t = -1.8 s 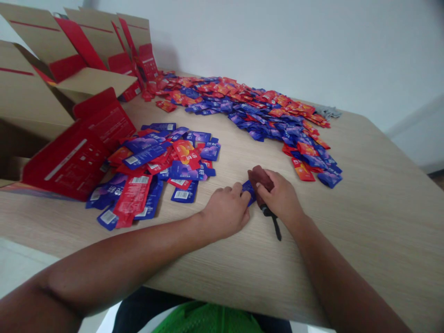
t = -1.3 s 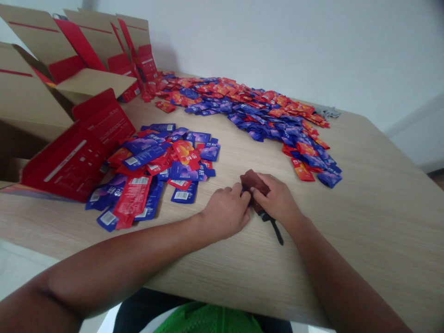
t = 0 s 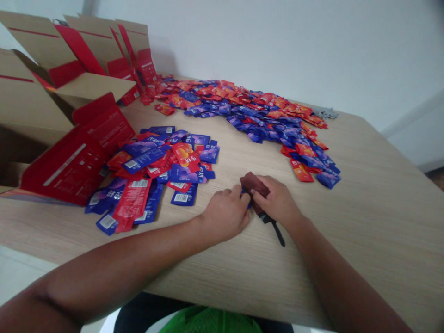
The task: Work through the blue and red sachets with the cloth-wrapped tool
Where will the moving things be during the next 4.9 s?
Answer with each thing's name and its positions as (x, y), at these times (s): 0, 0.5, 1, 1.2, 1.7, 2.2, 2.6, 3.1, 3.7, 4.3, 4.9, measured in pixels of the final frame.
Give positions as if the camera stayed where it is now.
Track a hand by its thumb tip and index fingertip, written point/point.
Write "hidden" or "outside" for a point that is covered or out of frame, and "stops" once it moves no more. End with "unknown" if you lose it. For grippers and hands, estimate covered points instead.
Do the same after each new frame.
brown cloth-wrapped tool: (257, 192) (261, 189) (267, 184) (269, 181) (269, 179) (269, 179) (268, 181) (269, 179) (276, 174) (273, 178) (256, 189)
blue sachet: (246, 194) (248, 194) (250, 193) (250, 190) (213, 164) (161, 162) (160, 171) (159, 182) (158, 196) stops
blue sachet: hidden hidden hidden hidden hidden hidden hidden hidden (250, 151) (244, 186) (247, 201)
left hand: (247, 211)/(245, 200) (247, 211)/(244, 202) (249, 211)/(243, 201) (243, 206)/(242, 200) (200, 173)/(204, 165) (157, 166)/(150, 155) (222, 144)/(222, 137) (241, 130)/(241, 129) (238, 158)/(240, 156) (250, 202)/(242, 189) (252, 214)/(245, 199)
right hand: (255, 191)/(250, 177) (258, 187)/(254, 175) (263, 182)/(261, 171) (267, 177)/(266, 167) (269, 175)/(268, 166) (268, 175)/(267, 167) (266, 175)/(265, 167) (267, 173)/(266, 166) (275, 168)/(274, 165) (270, 172)/(271, 167) (252, 188)/(251, 179)

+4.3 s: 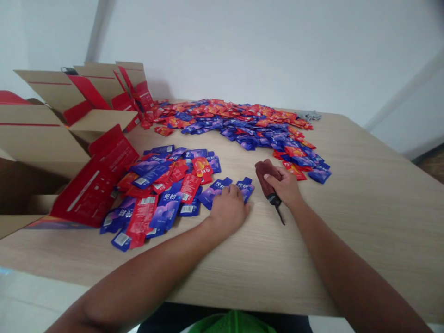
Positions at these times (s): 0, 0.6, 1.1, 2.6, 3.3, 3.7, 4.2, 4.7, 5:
brown cloth-wrapped tool: (268, 180) (255, 192) (257, 183) (256, 189) (255, 189) (253, 194) (256, 189) (256, 189) (252, 196)
blue sachet: (243, 191) (247, 204) (247, 197) (247, 199) (247, 199) (247, 204) (247, 200) (247, 200) (247, 207)
left hand: (250, 205)/(241, 194) (254, 216)/(246, 203) (252, 215)/(245, 205) stops
right hand: (265, 175)/(265, 171) (250, 192)/(249, 183) (256, 182)/(253, 173) (254, 188)/(251, 177) (253, 188)/(250, 177) (251, 194)/(244, 183) (254, 189)/(250, 180) (253, 189)/(250, 179) (251, 196)/(244, 187)

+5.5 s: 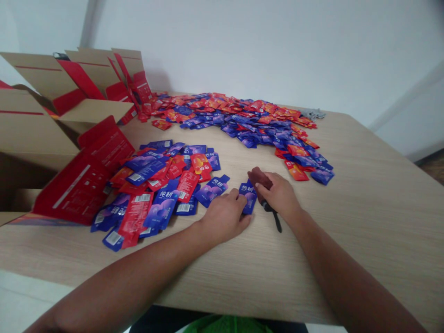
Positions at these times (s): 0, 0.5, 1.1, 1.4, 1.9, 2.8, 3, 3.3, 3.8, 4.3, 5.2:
brown cloth-wrapped tool: (262, 186) (276, 177) (258, 197) (261, 190) (264, 184) (261, 182) (268, 179) (254, 192) (258, 186) (262, 183) (256, 188)
blue sachet: (248, 198) (254, 200) (249, 208) (251, 204) (252, 200) (252, 201) (253, 201) (253, 211) (254, 204) (253, 201) (252, 205)
left hand: (250, 216)/(244, 206) (235, 207)/(243, 202) (238, 201)/(239, 203) (254, 219)/(252, 201) (250, 219)/(253, 207) (250, 220)/(254, 212) (250, 220)/(254, 211) (251, 220)/(253, 214) (250, 219)/(255, 211) (250, 218)/(254, 211) (247, 216)/(250, 211)
right hand: (259, 185)/(258, 176) (273, 171)/(275, 170) (254, 196)/(249, 189) (258, 188)/(256, 182) (260, 184)/(260, 174) (261, 190)/(259, 168) (267, 183)/(269, 164) (254, 193)/(249, 177) (257, 188)/(251, 175) (259, 184)/(256, 172) (258, 193)/(250, 180)

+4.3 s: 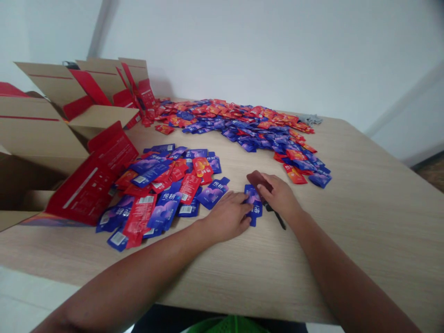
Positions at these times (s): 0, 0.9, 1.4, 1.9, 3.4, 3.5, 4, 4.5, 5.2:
brown cloth-wrapped tool: (262, 186) (256, 191) (260, 186) (261, 186) (255, 192) (256, 191) (262, 186) (252, 194) (264, 185)
left hand: (250, 220)/(254, 212) (248, 218)/(251, 213) (260, 222)/(253, 205) (260, 215)/(253, 199) (246, 211)/(247, 210) stops
right hand: (259, 187)/(256, 175) (258, 195)/(250, 182) (261, 191)/(255, 175) (261, 191)/(256, 176) (255, 196)/(248, 182) (255, 194)/(250, 181) (262, 188)/(260, 176) (253, 199)/(245, 184) (263, 186)/(263, 168)

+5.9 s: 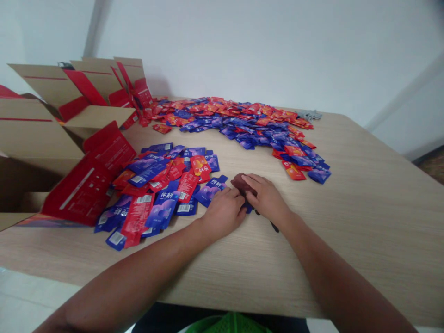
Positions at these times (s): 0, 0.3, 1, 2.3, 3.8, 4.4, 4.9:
brown cloth-wrapped tool: (246, 188) (257, 181) (250, 186) (260, 181) (249, 193) (259, 183) (248, 192)
blue sachet: (248, 205) (248, 195) (247, 200) (248, 195) (245, 205) (249, 196) (247, 207)
right hand: (249, 192)/(239, 177) (261, 183)/(252, 169) (254, 190)/(245, 175) (263, 184)/(256, 169) (252, 197)/(240, 182) (262, 185)/(255, 170) (252, 195)/(241, 180)

